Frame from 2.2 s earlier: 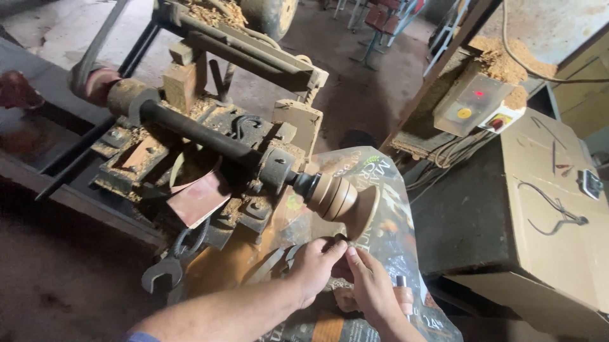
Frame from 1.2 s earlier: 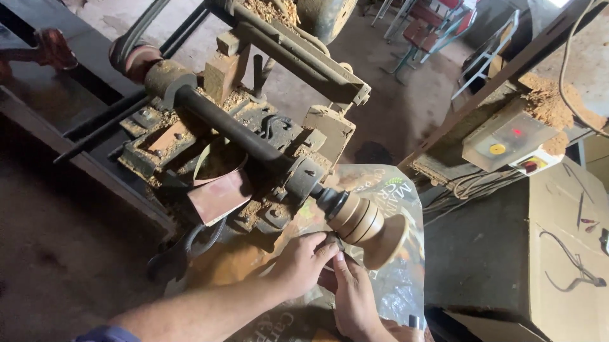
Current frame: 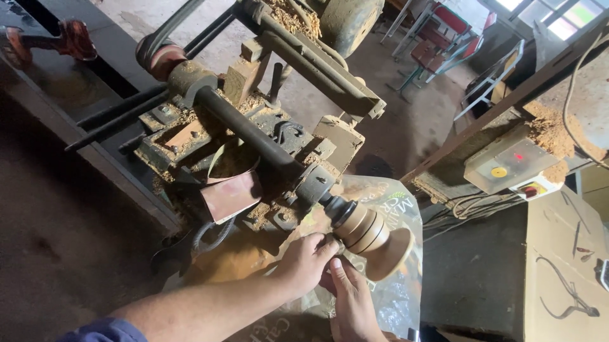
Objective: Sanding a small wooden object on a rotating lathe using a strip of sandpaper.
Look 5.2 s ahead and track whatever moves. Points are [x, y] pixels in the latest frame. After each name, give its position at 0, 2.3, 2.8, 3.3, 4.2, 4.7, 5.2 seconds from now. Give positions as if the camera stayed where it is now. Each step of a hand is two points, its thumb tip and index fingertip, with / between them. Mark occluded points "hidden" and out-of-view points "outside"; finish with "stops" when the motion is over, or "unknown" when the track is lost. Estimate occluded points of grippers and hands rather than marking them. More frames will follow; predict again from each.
dark gray sandpaper strip: [334, 247] hidden hidden [298, 295] hidden hidden hidden
pink sandpaper strip: outside outside outside outside [333, 286] [333, 241] [337, 238]

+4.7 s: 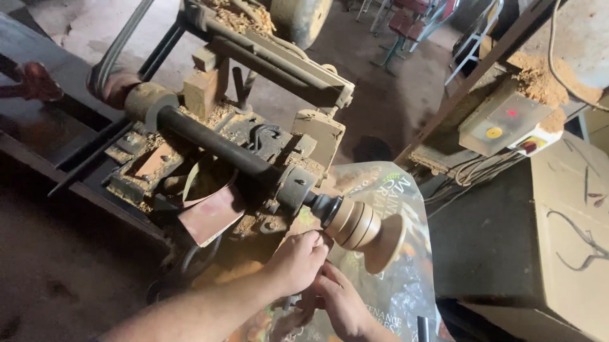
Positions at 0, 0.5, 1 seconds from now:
right hand: [307, 281]/[303, 279] [318, 266]/[308, 252] [315, 261]/[309, 242]

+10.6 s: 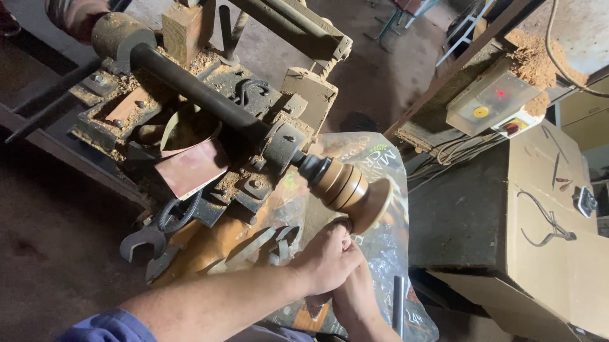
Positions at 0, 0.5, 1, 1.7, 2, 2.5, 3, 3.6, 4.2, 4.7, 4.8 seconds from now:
pink sandpaper strip: [341, 225] [344, 230] [345, 235] [360, 238] [375, 234] [384, 233] [390, 234] [393, 233] [396, 230] [359, 236] [356, 235]
left hand: [355, 253]/[338, 252] [359, 251]/[347, 260] [360, 255]/[358, 257] [358, 249]/[347, 234] [367, 245]/[365, 233] [371, 245]/[377, 226] [387, 246]/[391, 236] [391, 243]/[393, 234] [390, 239]/[391, 231] [342, 216]/[340, 217] [345, 215]/[345, 217]

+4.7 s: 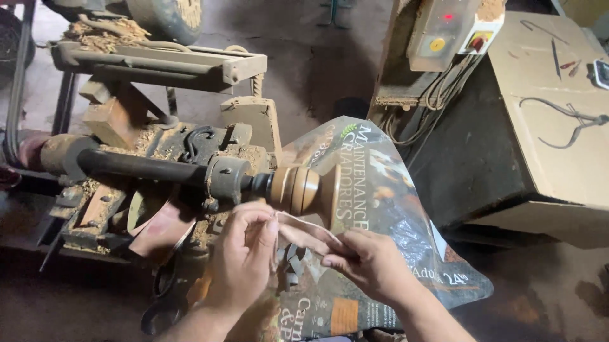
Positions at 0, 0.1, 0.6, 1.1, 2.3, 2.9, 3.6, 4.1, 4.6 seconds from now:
pink sandpaper strip: [304, 233] [302, 232] [332, 214] [331, 217] [309, 195] [304, 187] [303, 185] [301, 174] [287, 173]
left hand: [268, 224]/[274, 224] [269, 222]/[278, 222] [317, 245]/[321, 223] [313, 244]/[320, 221] [302, 238]/[302, 192] [295, 240]/[301, 196] [297, 235]/[298, 198] [270, 232]/[300, 209] [283, 221]/[280, 188]
right hand: [323, 259]/[347, 258] [328, 252]/[351, 258] [337, 215]/[336, 226] [333, 219]/[337, 227] [312, 185]/[326, 184] [300, 180]/[315, 174] [305, 178]/[316, 176] [302, 169]/[315, 166] [291, 168]/[304, 160]

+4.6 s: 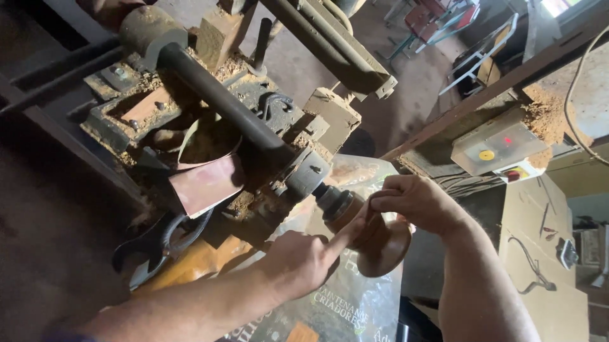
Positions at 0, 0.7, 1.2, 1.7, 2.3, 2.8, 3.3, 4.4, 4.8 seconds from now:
pink sandpaper strip: [368, 207] [365, 204] [362, 208] [378, 210] [386, 222] [396, 233] [389, 252] [385, 264] [399, 269]
left hand: [333, 245]/[359, 220] [325, 254]/[358, 221] [328, 250]/[355, 220] [333, 253]/[365, 230] [349, 266]/[379, 238] [364, 273]/[390, 235] [357, 276]/[377, 242] [352, 285]/[376, 263] [367, 292]/[398, 276]
right hand: [372, 204]/[392, 208] [368, 203]/[390, 205] [369, 201]/[393, 205] [379, 209]/[404, 210] [389, 217]/[413, 220] [404, 227]/[430, 238] [389, 266]/[394, 287] [388, 269]/[378, 285] [401, 269]/[383, 277]

